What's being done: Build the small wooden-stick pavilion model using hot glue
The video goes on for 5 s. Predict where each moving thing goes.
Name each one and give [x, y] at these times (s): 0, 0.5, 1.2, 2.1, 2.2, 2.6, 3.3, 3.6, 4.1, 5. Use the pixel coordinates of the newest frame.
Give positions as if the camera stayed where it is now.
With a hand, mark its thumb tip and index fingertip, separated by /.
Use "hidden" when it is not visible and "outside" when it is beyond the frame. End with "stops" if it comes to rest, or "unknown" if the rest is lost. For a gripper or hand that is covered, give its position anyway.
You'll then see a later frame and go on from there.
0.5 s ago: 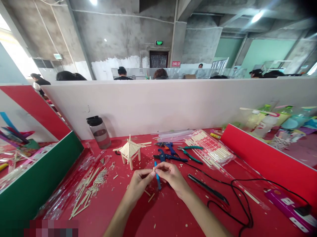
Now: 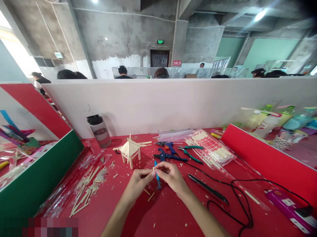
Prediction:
left hand: [142, 171]/[144, 176] [141, 168]/[141, 177] [142, 168]/[142, 178] [121, 136]/[124, 137] [122, 137]/[125, 139] [123, 141]/[125, 144] stops
right hand: [141, 168]/[140, 168] [141, 167]/[139, 168] [142, 167]/[141, 169] [139, 143]/[139, 144] [139, 142]/[138, 143] [137, 143]/[136, 145] stops

